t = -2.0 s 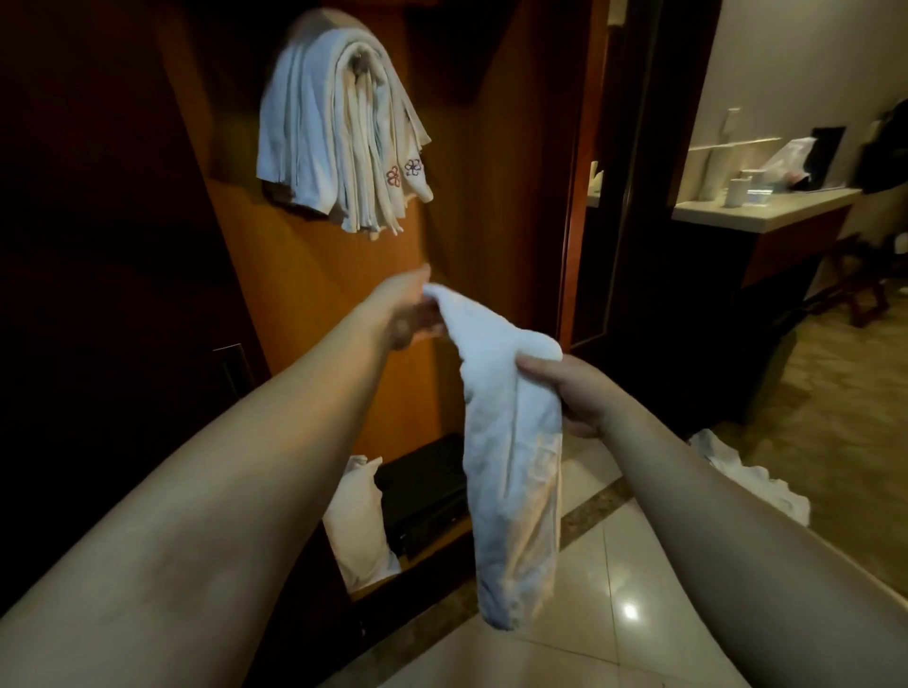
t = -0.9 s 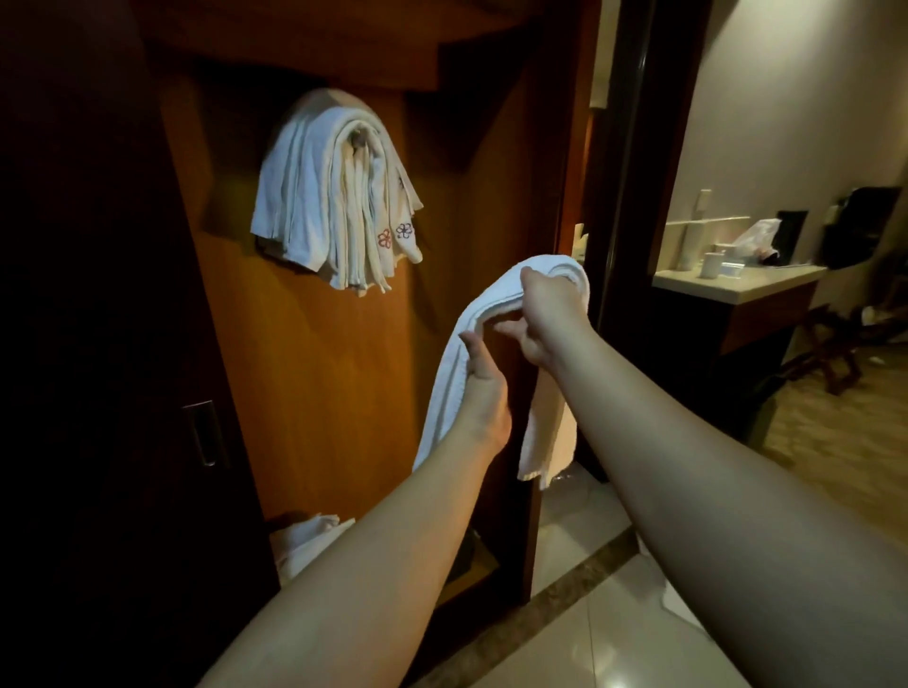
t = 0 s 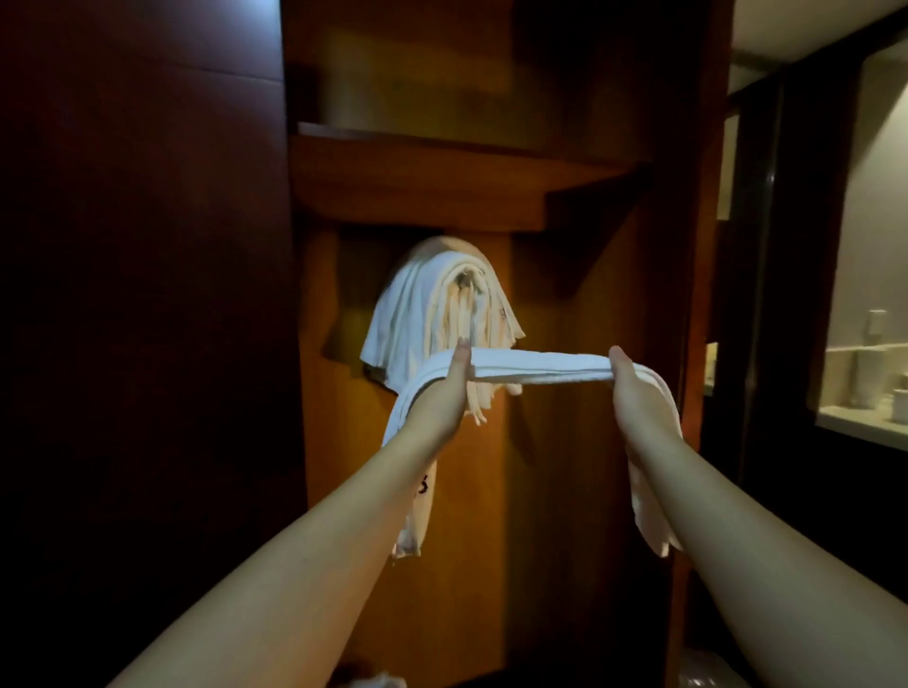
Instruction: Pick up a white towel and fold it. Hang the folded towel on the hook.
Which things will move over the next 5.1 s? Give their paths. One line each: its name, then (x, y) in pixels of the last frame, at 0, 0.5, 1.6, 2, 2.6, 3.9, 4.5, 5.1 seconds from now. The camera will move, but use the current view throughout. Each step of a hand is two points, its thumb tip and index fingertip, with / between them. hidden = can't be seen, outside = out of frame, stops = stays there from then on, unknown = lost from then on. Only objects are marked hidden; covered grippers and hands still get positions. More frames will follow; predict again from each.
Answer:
white towel with dark purple flower: (528, 366) (450, 277) (449, 246) (449, 247) (448, 253) (416, 284) hidden hidden
left hand: (468, 333)/(482, 364) (401, 255)/(411, 280) (418, 235)/(428, 262) (420, 267)/(431, 272) (374, 303)/(375, 303) (435, 458)/(432, 443) outside outside
right hand: (616, 349)/(604, 389) (543, 259)/(530, 277) (508, 234)/(490, 254) (504, 275)/(495, 278) (518, 299)/(521, 301) (504, 441)/(516, 427) outside outside

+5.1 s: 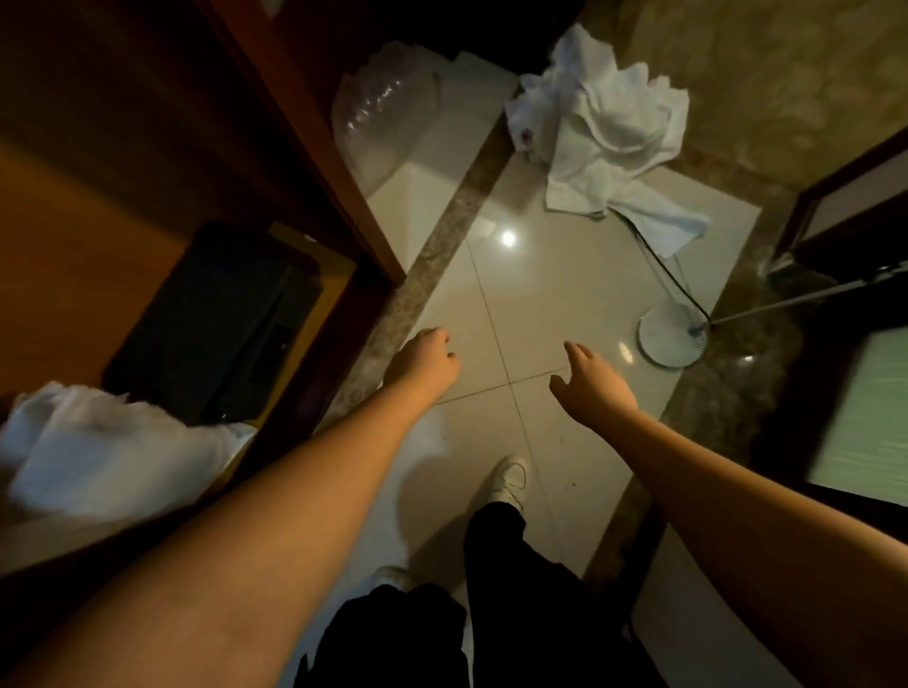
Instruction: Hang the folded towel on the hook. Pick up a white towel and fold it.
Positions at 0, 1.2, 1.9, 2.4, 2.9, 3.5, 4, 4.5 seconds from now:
white towel with red flower: (603, 135) (603, 135) (594, 138) (593, 120) (629, 29) outside (562, 208) (258, 578)
left hand: (447, 350)/(442, 334) (570, 192)/(568, 182) (559, 201)/(563, 198) (565, 168)/(565, 169) outside outside outside outside
right hand: (549, 376)/(568, 339) (601, 205)/(613, 192) (597, 209)/(596, 203) (612, 160)/(616, 158) outside outside unknown

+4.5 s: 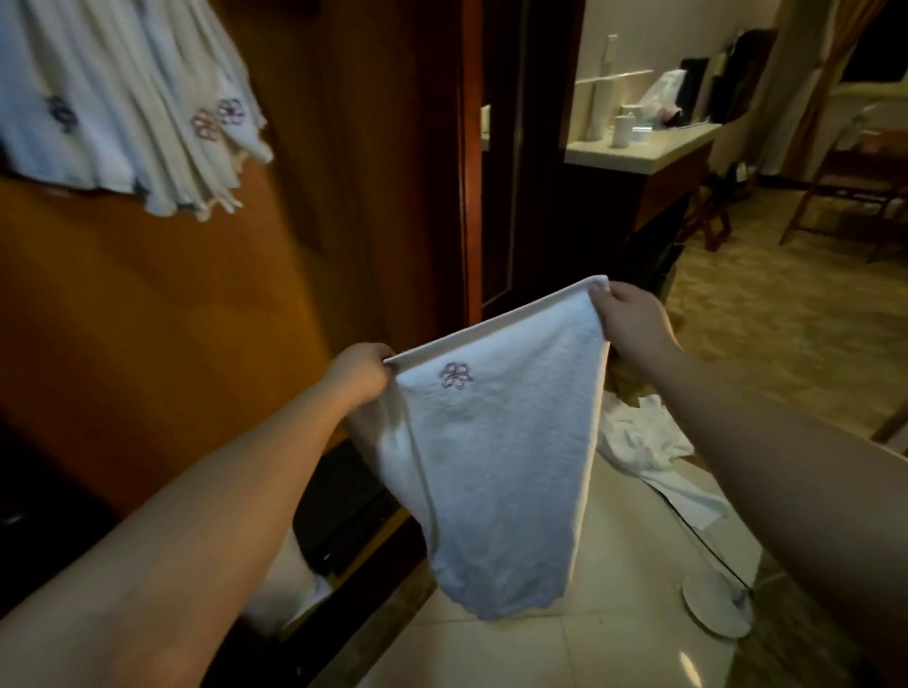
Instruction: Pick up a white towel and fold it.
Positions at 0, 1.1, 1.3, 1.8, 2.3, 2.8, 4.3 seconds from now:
white towel with red flower: (499, 454) (423, 486) (436, 512) (444, 542) (403, 577) (410, 569) (437, 499)
left hand: (394, 361)/(400, 363) (284, 325)/(289, 322) (348, 343)/(355, 351) (392, 336)/(411, 336) (299, 348)/(365, 358) (285, 392)/(243, 368) (180, 224)/(199, 254)
right hand: (597, 283)/(585, 306) (532, 314)/(529, 317) (502, 322)/(478, 329) (407, 327)/(373, 320) (335, 414)/(323, 332) (418, 347)/(380, 342) (573, 178)/(517, 210)

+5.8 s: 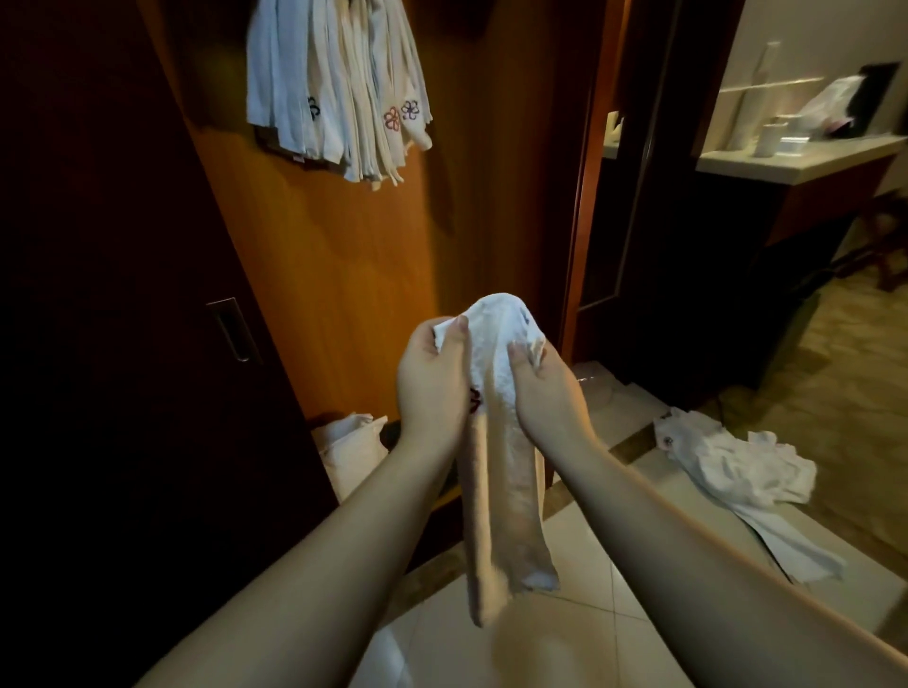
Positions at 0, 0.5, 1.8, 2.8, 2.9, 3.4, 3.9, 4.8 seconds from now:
white towel with red flower: (502, 454) (480, 503) (508, 478) (488, 358) (490, 361) (501, 377) (516, 315) (530, 175)
left hand: (455, 317)/(464, 321) (481, 329)/(484, 311) (442, 289)/(438, 294) (471, 179)/(464, 193) (470, 173)/(465, 187) (471, 169)/(457, 183) (470, 229)/(487, 277) (470, 350)/(451, 371)
right hand: (515, 336)/(499, 342) (505, 333)/(478, 335) (515, 318)/(505, 310) (512, 354)/(503, 350) (518, 349)/(503, 344) (508, 379)/(485, 377) (547, 243)/(513, 267) (580, 85)/(578, 128)

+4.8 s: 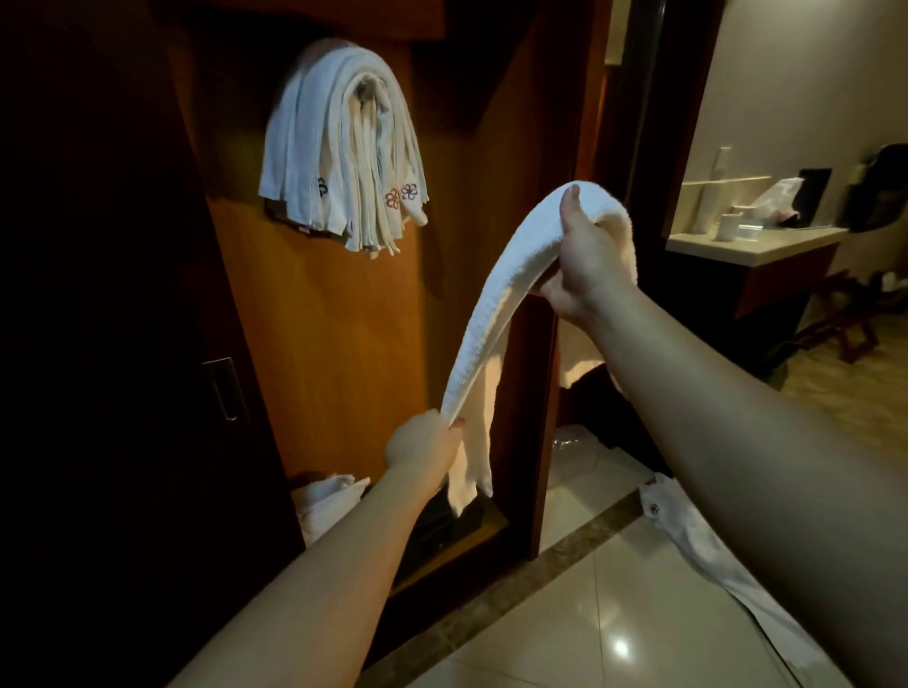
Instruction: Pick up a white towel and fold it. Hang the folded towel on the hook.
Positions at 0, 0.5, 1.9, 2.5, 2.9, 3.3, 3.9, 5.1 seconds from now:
white towel with red flower: (518, 262) (482, 241) (402, 111) (351, 28) (331, 31) (331, 31) (317, 30) (330, 30)
left hand: (460, 417)/(441, 437) (464, 320)/(517, 338) (316, 46)/(314, 92) outside/(288, 27) outside/(259, 31) outside/(256, 2) outside/(227, 21) (262, 66)/(294, 93)
right hand: (560, 196)/(560, 226) (537, 159)/(526, 205) (499, 92)/(488, 122) (439, 1)/(420, 34) (407, 1)/(385, 37) (405, 19)/(375, 41) (395, 20)/(379, 38) (435, 83)/(410, 115)

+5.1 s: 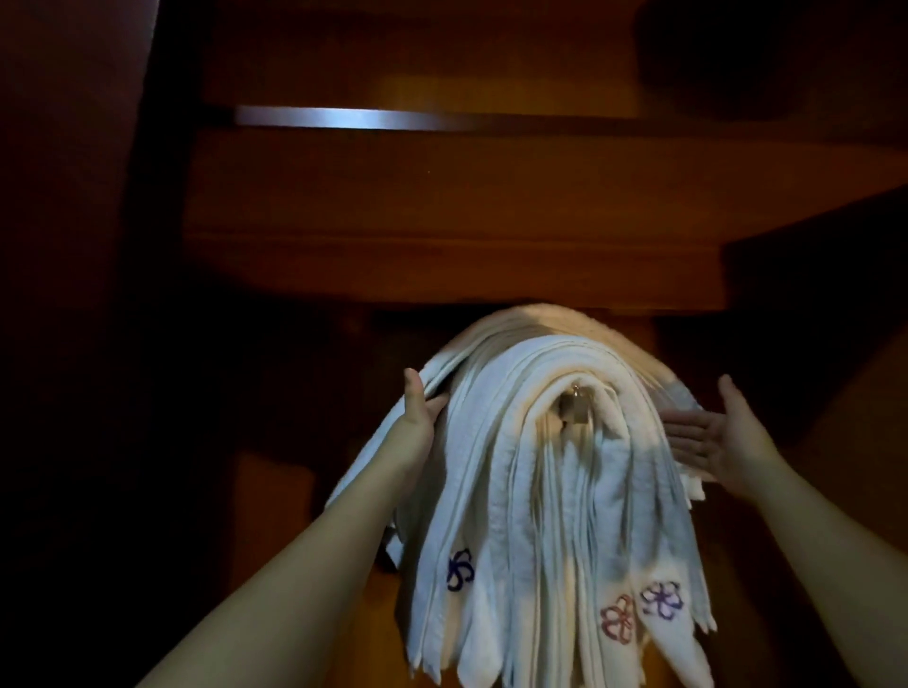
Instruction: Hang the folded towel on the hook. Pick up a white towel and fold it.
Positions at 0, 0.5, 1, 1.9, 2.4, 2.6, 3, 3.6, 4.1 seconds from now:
left hand: (411, 371)/(461, 400) (396, 390)/(448, 410) (409, 497)/(426, 534) unknown
right hand: (714, 378)/(657, 424) (675, 385)/(646, 429) (756, 536)/(758, 539) unknown

